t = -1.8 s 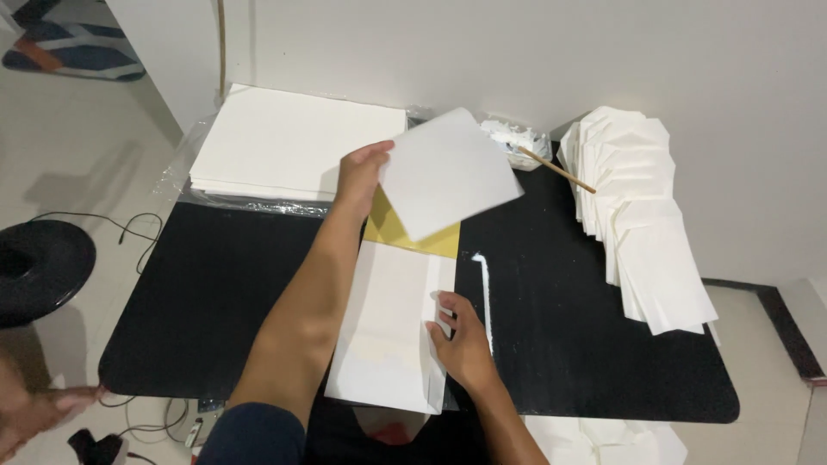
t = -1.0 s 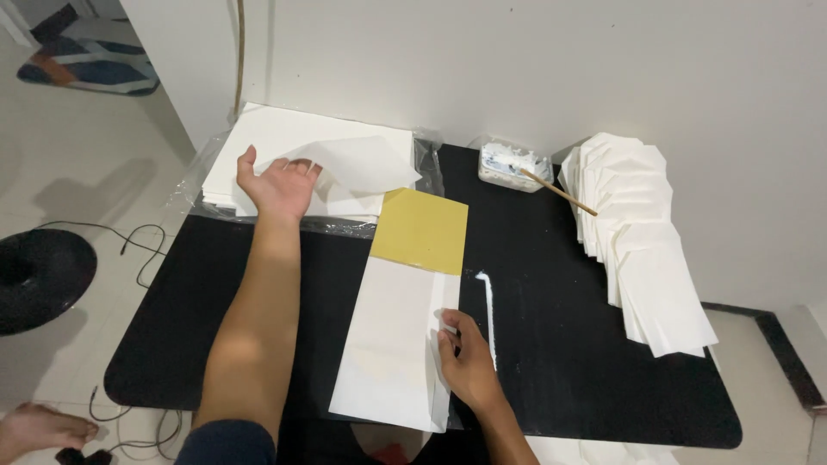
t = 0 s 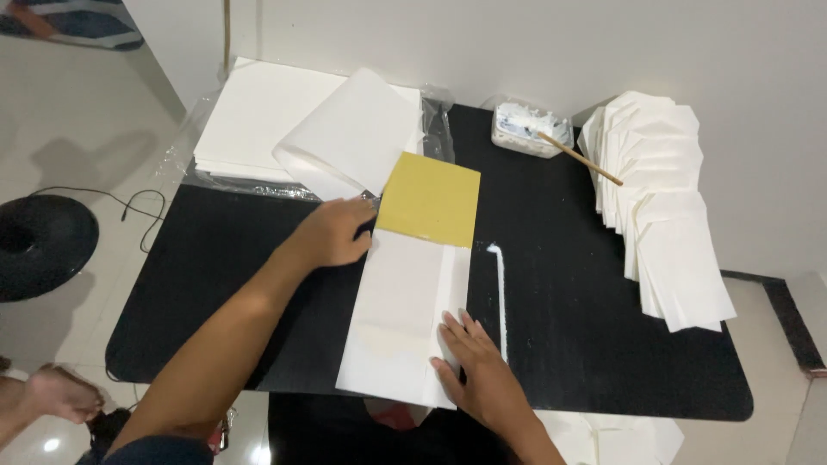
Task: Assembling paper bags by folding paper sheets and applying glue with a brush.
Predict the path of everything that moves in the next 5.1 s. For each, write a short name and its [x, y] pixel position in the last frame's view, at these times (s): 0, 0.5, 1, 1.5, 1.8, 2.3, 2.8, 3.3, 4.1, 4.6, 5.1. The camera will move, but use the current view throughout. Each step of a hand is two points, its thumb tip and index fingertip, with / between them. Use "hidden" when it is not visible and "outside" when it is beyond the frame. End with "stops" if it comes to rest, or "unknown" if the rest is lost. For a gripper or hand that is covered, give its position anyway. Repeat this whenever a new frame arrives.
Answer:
partly folded white paper bag: [406, 318] [408, 338] [408, 330] [409, 321] [410, 323] [416, 330] [417, 324] stops
left hand: [365, 235]/[376, 213] [402, 335]/[407, 295] [398, 312]/[392, 269] [398, 306]/[387, 265] [401, 311]/[389, 267] [384, 411]/[379, 352] [404, 409]/[384, 346] [395, 381]/[386, 340] [379, 344]/[393, 319] [359, 343]/[383, 317] [379, 336]/[383, 326]
right hand: [434, 364]/[441, 331] [443, 408]/[439, 368] [455, 436]/[452, 400] [456, 367]/[467, 322] [456, 426]/[467, 347] [433, 433]/[448, 361] [427, 407]/[440, 351] [435, 391]/[438, 344] [439, 339]/[439, 311] [432, 348]/[434, 324] [421, 363]/[435, 318]

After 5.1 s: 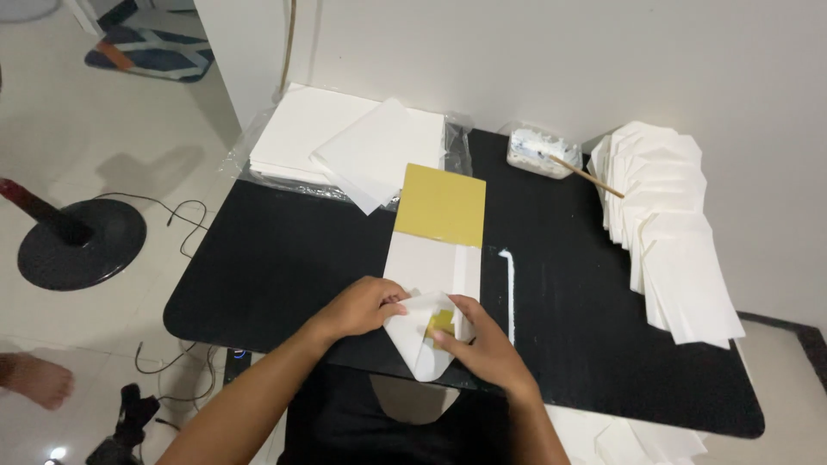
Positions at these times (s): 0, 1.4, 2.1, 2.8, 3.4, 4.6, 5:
left hand: [399, 311]/[403, 304] [409, 312]/[419, 281] [423, 320]/[427, 279] [413, 354]/[418, 290] [414, 385]/[417, 333] [407, 366]/[417, 344] [415, 350]/[408, 312]
right hand: [435, 338]/[450, 303] [461, 332]/[449, 301] [452, 312]/[441, 286] [442, 336]/[442, 311] [422, 401]/[433, 350] [438, 382]/[437, 364] [434, 356]/[451, 332]

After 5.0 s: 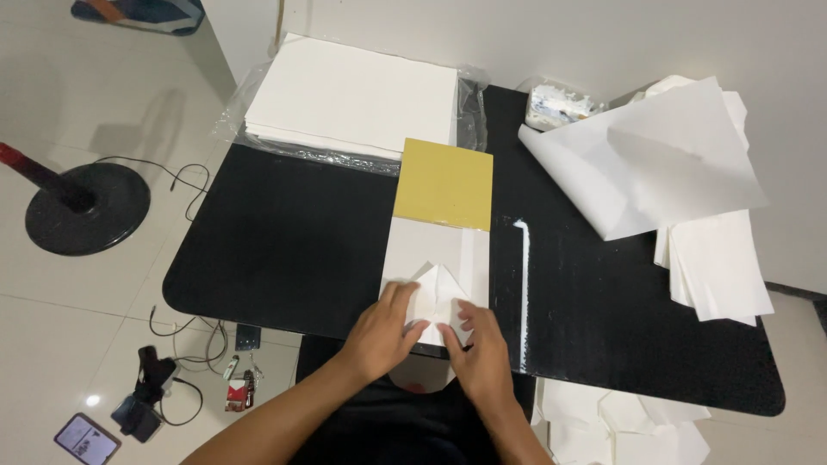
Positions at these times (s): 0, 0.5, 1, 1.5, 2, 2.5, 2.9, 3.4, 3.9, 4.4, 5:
loose white paper sheet: [649, 160] [649, 160] [649, 160] [649, 160] [649, 160] [649, 160] [649, 160] [647, 177] [508, 13] [400, 99] [413, 115]
partly folded white paper bag: [435, 283] [435, 275] [437, 273] [434, 277] [437, 278] [434, 273] [435, 277] [432, 278] [427, 282] [408, 291] [420, 294]
yellow template board: [445, 183] [445, 183] [445, 183] [445, 183] [445, 183] [445, 183] [445, 183] [445, 183] [445, 183] [445, 183] [431, 195]
left hand: [421, 324]/[414, 285] [423, 294]/[414, 268] [409, 282]/[416, 280] [406, 295]/[418, 298] [406, 314]/[421, 307] [424, 318]/[427, 310] [425, 316]/[429, 289] [423, 317]/[431, 288] [411, 324]/[421, 292] [389, 258]/[383, 245] [408, 188]/[375, 180]
right hand: [441, 331]/[459, 306] [446, 310]/[458, 286] [460, 289]/[456, 285] [459, 307]/[441, 294] [453, 322]/[435, 314] [440, 326]/[442, 292] [609, 246]/[664, 252] [734, 175]/[733, 200] [391, 75]/[378, 54] [385, 131]/[409, 112] [446, 102]/[478, 87]

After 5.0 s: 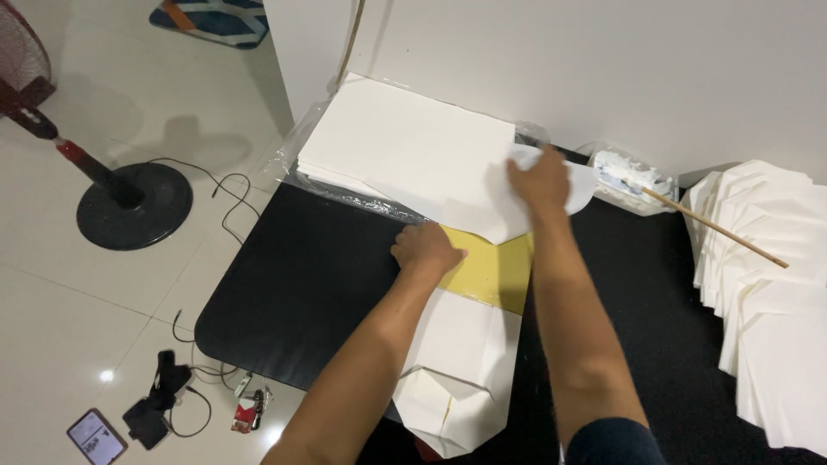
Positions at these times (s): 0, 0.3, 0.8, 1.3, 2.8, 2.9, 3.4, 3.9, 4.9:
loose white paper sheet: [478, 181] [486, 186] [479, 161] [488, 169] [439, 154] [440, 154] [439, 160] stops
partly folded white paper bag: [459, 369] [460, 370] [462, 370] [426, 362] [451, 343] [445, 339] [451, 342] [470, 351] [480, 352]
yellow template board: [488, 271] [486, 271] [477, 254] [487, 265] [464, 225] [463, 221] [482, 234] [494, 240] [479, 246]
left hand: [460, 252]/[426, 236] [458, 252]/[436, 242] [432, 254]/[435, 251] [437, 247]/[438, 251] [432, 217]/[418, 220] [433, 213]/[417, 210] [451, 228]/[442, 205] [421, 328]/[423, 295] [425, 389]/[436, 338]
right hand: [509, 164]/[544, 150] [478, 178]/[501, 161] [483, 141]/[516, 137] [473, 211]/[477, 183] [529, 177]/[542, 180] [534, 177]/[546, 181] [603, 269]/[613, 257] [499, 464]/[529, 426] [743, 228]/[737, 223]

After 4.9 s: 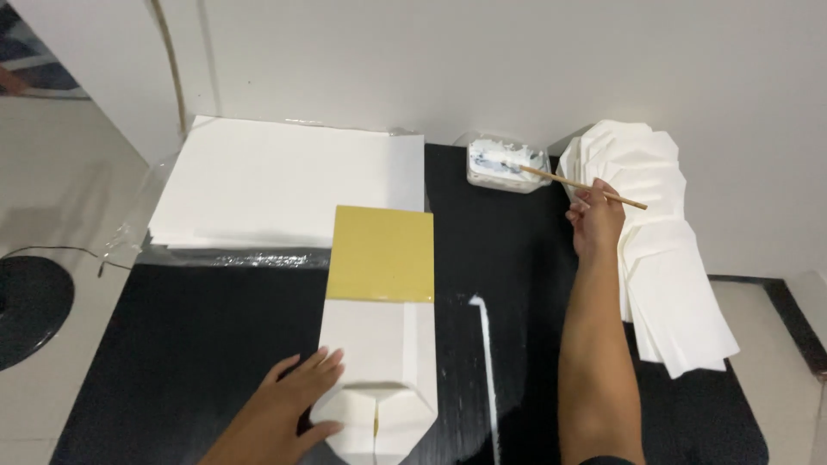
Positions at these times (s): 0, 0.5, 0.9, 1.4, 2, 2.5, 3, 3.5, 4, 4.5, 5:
long wooden glue brush: [578, 185] [564, 176] [590, 171] [602, 275] [488, 386] [460, 386] [479, 406] [470, 395] [459, 401] [501, 399] [480, 429]
left hand: [337, 430]/[340, 370] [343, 412]/[348, 369] [348, 402]/[348, 358] [350, 378]/[346, 379] [341, 376]/[338, 369] stops
right hand: [602, 182]/[598, 178] [572, 174]/[568, 175] [600, 165]/[592, 167] [659, 270]/[640, 271] [503, 372]/[495, 360] [465, 375]/[460, 369] [478, 397]/[480, 390] [469, 387]/[471, 382] [461, 395]/[460, 388] [496, 388]/[509, 378] [475, 415]/[483, 403]

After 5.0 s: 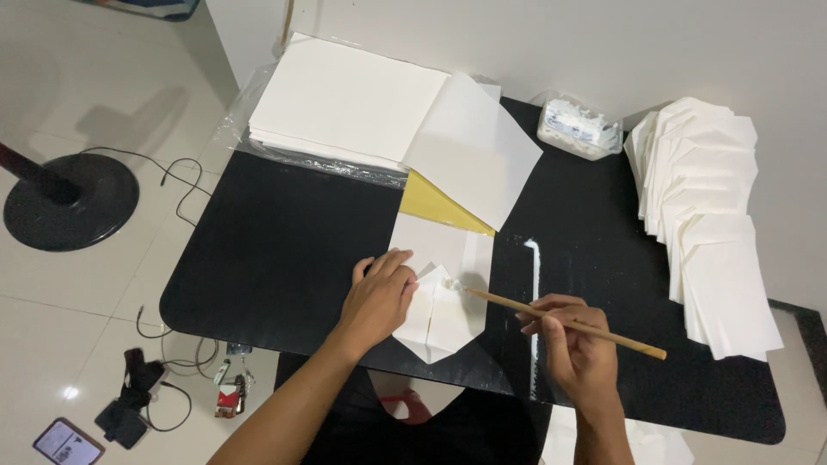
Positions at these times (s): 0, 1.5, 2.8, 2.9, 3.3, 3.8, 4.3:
long wooden glue brush: [558, 320] [532, 311] [536, 290] [550, 290] [534, 289] [537, 288] [552, 286]
left hand: [412, 288]/[409, 286] [411, 301]/[413, 280] [408, 309]/[392, 288] [408, 309]/[395, 283] [408, 308]/[402, 287] stops
right hand: [545, 319]/[555, 310] [511, 312]/[512, 306] [522, 292]/[526, 282] [536, 290]/[538, 283] [524, 292]/[533, 278] [530, 290]/[540, 273] [546, 290]/[554, 271]

